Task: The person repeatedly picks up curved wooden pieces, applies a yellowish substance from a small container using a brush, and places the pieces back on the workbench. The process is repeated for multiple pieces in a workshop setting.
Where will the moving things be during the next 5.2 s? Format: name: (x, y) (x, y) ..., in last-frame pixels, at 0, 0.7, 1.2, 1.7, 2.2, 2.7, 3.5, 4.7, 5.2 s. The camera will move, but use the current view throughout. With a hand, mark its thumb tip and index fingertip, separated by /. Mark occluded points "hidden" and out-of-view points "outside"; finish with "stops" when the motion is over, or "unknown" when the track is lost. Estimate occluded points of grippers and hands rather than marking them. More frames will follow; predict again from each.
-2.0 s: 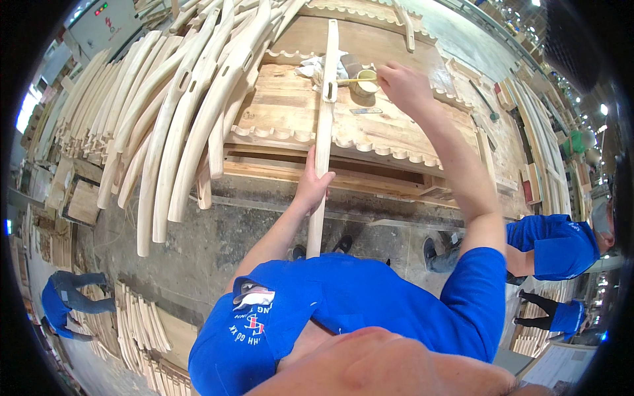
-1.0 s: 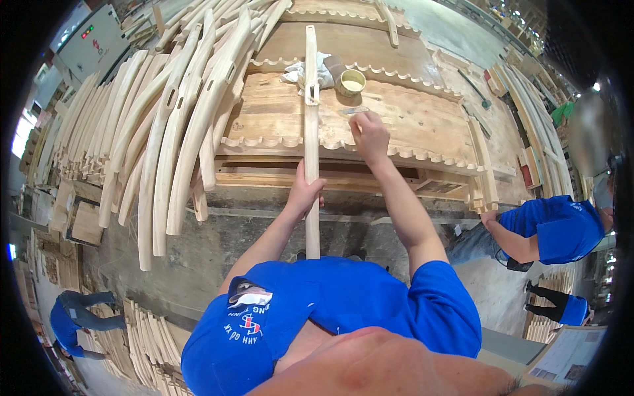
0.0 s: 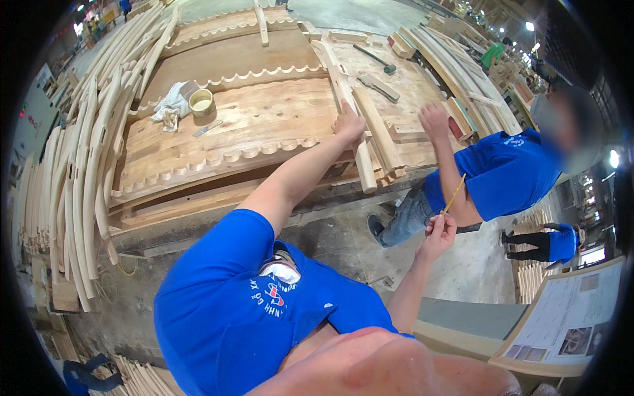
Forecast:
thin wooden glue brush: (453, 197) (296, 110) (216, 104) (221, 98) (233, 97) (232, 104) (207, 96) (183, 88) (188, 88)
long curved slotted wooden piece: (347, 107) (360, 117) hidden hidden hidden hidden hidden hidden hidden
short wooden piece with end slot: hidden hidden hidden hidden (107, 154) (180, 156) (179, 159) stops
left hand: (366, 120)/(339, 102) (111, 118)/(105, 110) (63, 188)/(58, 186) (46, 186)/(39, 186) (125, 193)/(116, 181) (200, 216)/(185, 195) (201, 219)/(191, 198) stops
right hand: (440, 215)/(441, 213) (307, 135)/(303, 130) (230, 115)/(235, 113) (234, 84)/(237, 84) (250, 98)/(254, 95) (246, 98)/(250, 100) (225, 94)/(226, 93) (187, 77)/(188, 77) (199, 67)/(200, 68)

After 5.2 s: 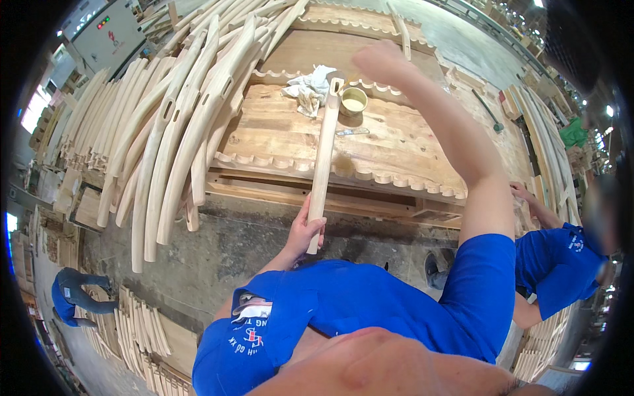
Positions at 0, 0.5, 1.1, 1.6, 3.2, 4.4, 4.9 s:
thin wooden glue brush: (348, 82) (353, 87) (359, 87) (355, 101) (476, 236) (377, 110) (372, 111)
short wooden piece with end slot: (323, 160) (324, 161) (326, 160) (325, 161) (480, 173) hidden hidden
long curved slotted wooden piece: (193, 131) (193, 131) (193, 131) (193, 131) (193, 131) (295, 144) (303, 155)
left hand: (324, 221)/(311, 193) (322, 221)/(310, 193) (323, 220)/(311, 192) (324, 222)/(314, 194) (382, 167)/(377, 141) (299, 215)/(287, 190) (305, 216)/(291, 184)
right hand: (369, 66)/(366, 67) (372, 96)/(374, 96) (379, 98)/(381, 98) (375, 114)/(372, 109) (485, 221)/(486, 215) (391, 116)/(391, 115) (386, 121)/(383, 127)

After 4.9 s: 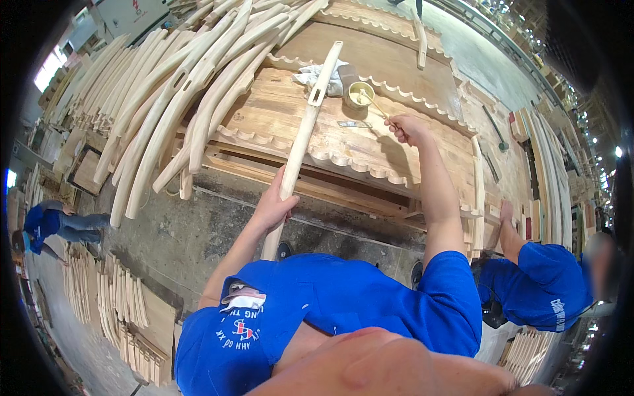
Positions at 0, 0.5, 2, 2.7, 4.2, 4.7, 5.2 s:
thin wooden glue brush: (377, 108) (370, 106) (340, 96) (347, 101) (505, 160) (517, 309) (504, 245)
long curved slotted wooden piece: (302, 139) (302, 136) (306, 133) (305, 135) (388, 136) (476, 190) (478, 166)
left hand: (297, 199)/(287, 166) (297, 201)/(285, 167) (298, 202)/(286, 168) (298, 202)/(286, 168) (382, 187)/(377, 145) (481, 205)/(474, 174) (455, 194)/(468, 172)
right hand: (390, 119)/(387, 125) (384, 111)/(382, 117) (362, 110)/(362, 109) (371, 106)/(370, 105) (491, 177)/(488, 181) (500, 316)/(498, 317) (492, 262)/(490, 259)

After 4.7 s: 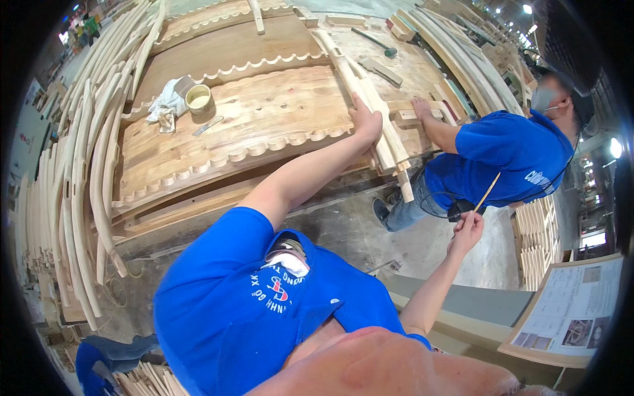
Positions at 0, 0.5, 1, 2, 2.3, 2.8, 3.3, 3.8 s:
thin wooden glue brush: (485, 195) (423, 141) (224, 92) (223, 96) (215, 89) (224, 99) (223, 100) (198, 86)
long curved slotted wooden piece: (365, 107) (352, 84) stops
short wooden piece with end slot: hidden hidden hidden hidden hidden (86, 184) (185, 165) (187, 165)
left hand: (377, 117)/(353, 94) (332, 125)/(332, 97) unknown
right hand: (470, 212)/(469, 214) (422, 165)/(418, 164) (245, 110)/(244, 109) (240, 99)/(245, 98) (229, 75)/(232, 77) (239, 97)/(245, 99) (237, 99)/(239, 105) (217, 85)/(221, 88)

